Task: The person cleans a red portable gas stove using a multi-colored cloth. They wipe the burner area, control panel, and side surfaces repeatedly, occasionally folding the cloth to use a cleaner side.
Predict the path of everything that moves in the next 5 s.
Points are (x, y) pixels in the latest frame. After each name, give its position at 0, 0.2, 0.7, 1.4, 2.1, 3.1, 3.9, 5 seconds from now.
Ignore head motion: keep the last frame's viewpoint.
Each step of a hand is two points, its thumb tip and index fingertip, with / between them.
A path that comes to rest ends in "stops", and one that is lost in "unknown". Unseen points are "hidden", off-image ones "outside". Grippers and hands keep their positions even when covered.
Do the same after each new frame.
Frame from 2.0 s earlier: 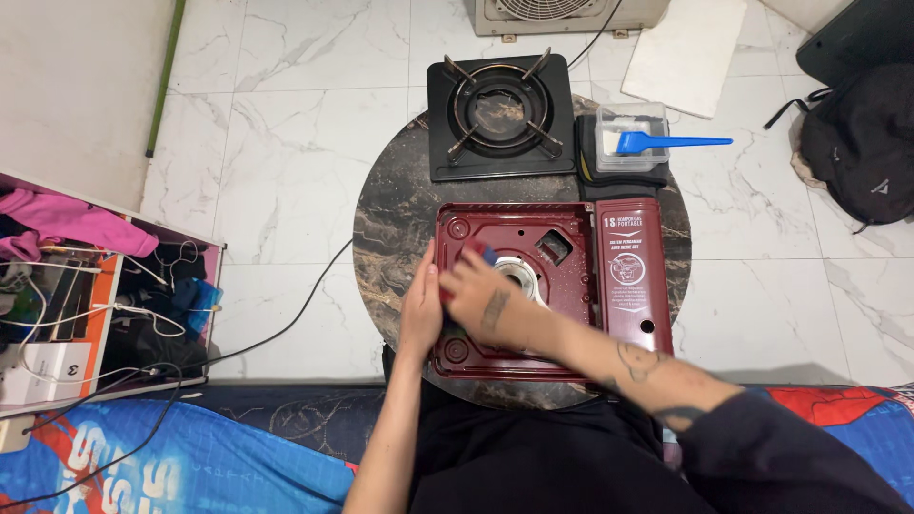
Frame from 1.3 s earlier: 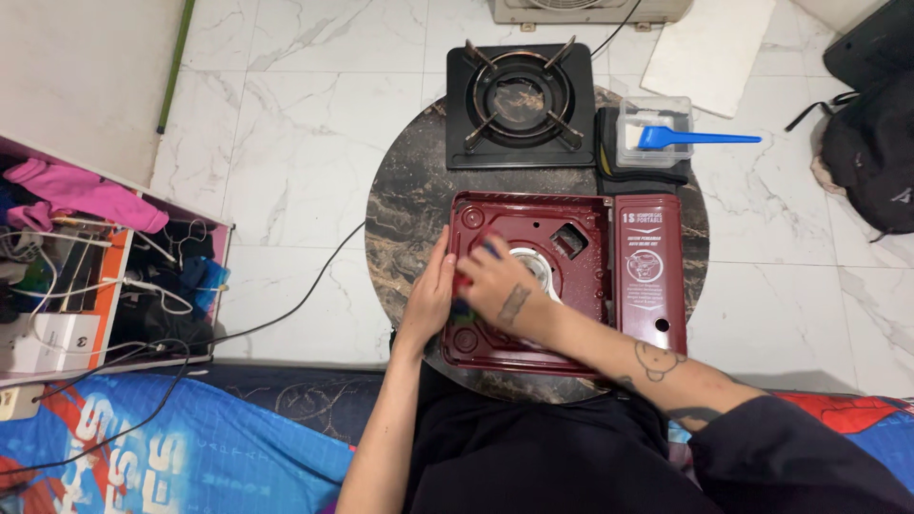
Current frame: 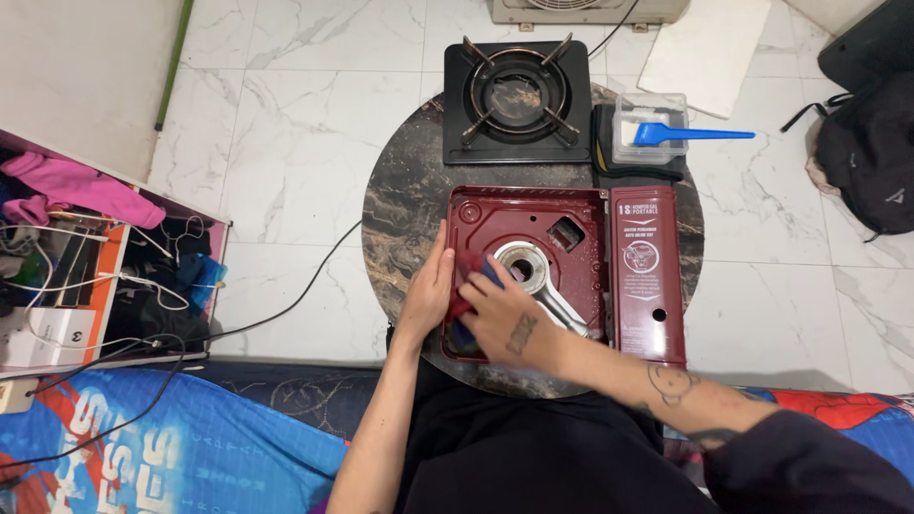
multi-colored cloth: (468, 303) (465, 317) (465, 310) (466, 213) (465, 247) (474, 272) (572, 274) (498, 327)
right hand: (478, 334)/(478, 320) (486, 341)/(472, 339) (471, 314)/(472, 294) (478, 221)/(477, 203) (483, 257)/(473, 252) (476, 333)/(478, 326) (564, 298)/(585, 267) (520, 331)/(518, 324)

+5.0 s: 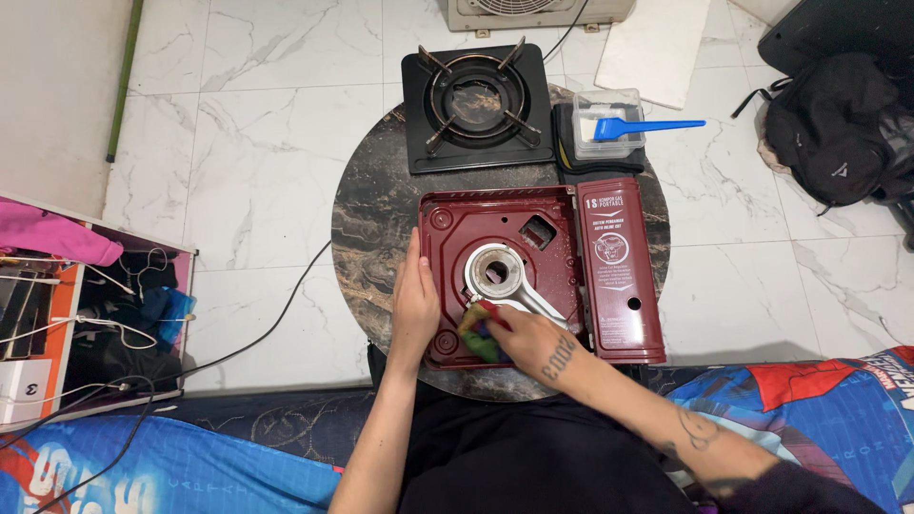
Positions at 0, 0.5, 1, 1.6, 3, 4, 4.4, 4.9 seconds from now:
multi-colored cloth: (480, 330) (496, 334) (453, 341) (497, 339) (483, 346) (563, 260) (547, 247) (563, 255)
left hand: (425, 261)/(416, 231) (422, 260)/(416, 230) (417, 259)/(417, 230) (421, 258)/(419, 228) (421, 259)/(416, 229) (435, 258)/(415, 223) (551, 251)/(545, 201) (571, 273)/(571, 244)
right hand: (502, 332)/(499, 325) (514, 338)/(516, 331) (469, 346)/(447, 332) (520, 356)/(504, 353) (504, 350)/(474, 341) (587, 239)/(577, 223) (614, 239)/(602, 225) (621, 275)/(655, 232)

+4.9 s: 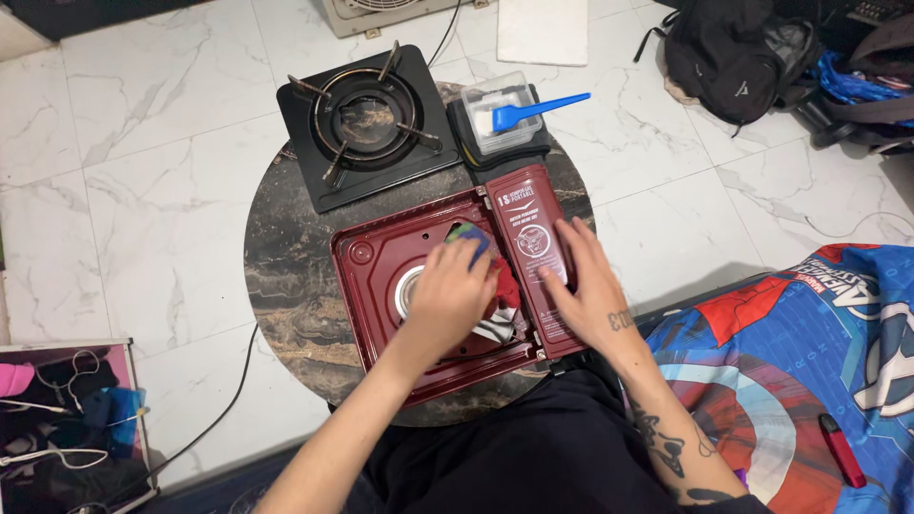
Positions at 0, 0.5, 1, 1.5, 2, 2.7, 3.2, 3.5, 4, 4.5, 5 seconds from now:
multi-colored cloth: (486, 260) (482, 277) (492, 262) (503, 297) (493, 264) (508, 292) (502, 278) (498, 278) (512, 295) (504, 284) (514, 305)
left hand: (497, 276)/(491, 246) (516, 310)/(497, 266) (505, 295)/(498, 258) (505, 344)/(524, 324) (488, 308)/(488, 293) (499, 308)/(504, 285) (507, 313)/(522, 296) (503, 324)/(506, 301) (508, 348)/(524, 330) (516, 330)/(500, 317) (515, 356)/(526, 339)
right hand: (544, 268)/(566, 219) (539, 275)/(563, 221) (529, 288)/(536, 234) (529, 287)/(532, 240) (530, 284)/(530, 239) (534, 284)/(533, 240) stops

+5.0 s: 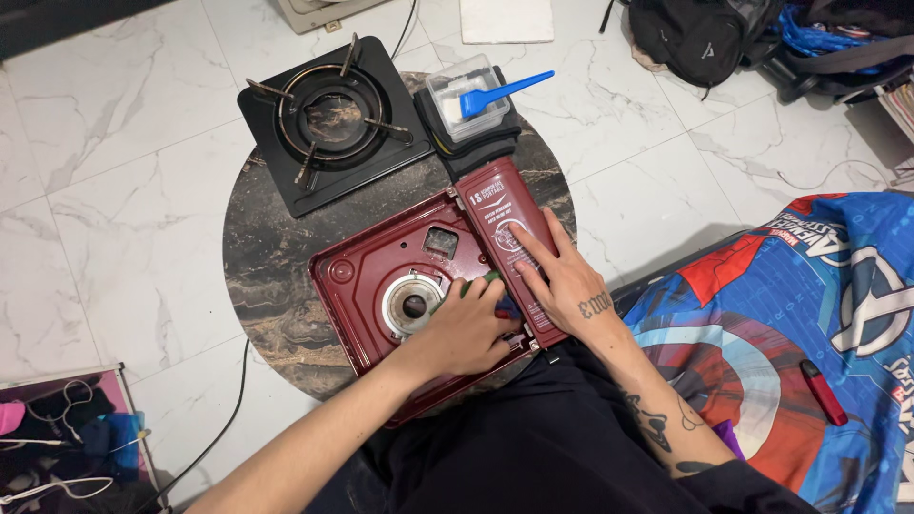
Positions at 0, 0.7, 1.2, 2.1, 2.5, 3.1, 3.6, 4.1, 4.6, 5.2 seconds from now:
multi-colored cloth: (498, 294) (485, 295) (473, 288) (464, 272) (441, 262) (430, 260) (442, 248) (440, 242) (447, 244) (439, 204)
left hand: (505, 345)/(514, 327) (507, 345)/(512, 330) (504, 334)/(491, 317) (453, 285)/(466, 263) (449, 287)/(440, 257) (428, 271)/(409, 265) (423, 262)/(426, 241) (419, 246)/(431, 233) (430, 262)/(442, 231) (442, 240)/(427, 196)
right hand: (519, 267)/(511, 226) (518, 266)/(511, 226) (519, 266)/(512, 226) (522, 266)/(518, 224) (522, 268)/(516, 227) (521, 269)/(514, 230) (521, 268)/(514, 228) (518, 269)/(511, 229) (520, 268)/(512, 228) (499, 261)/(490, 216)

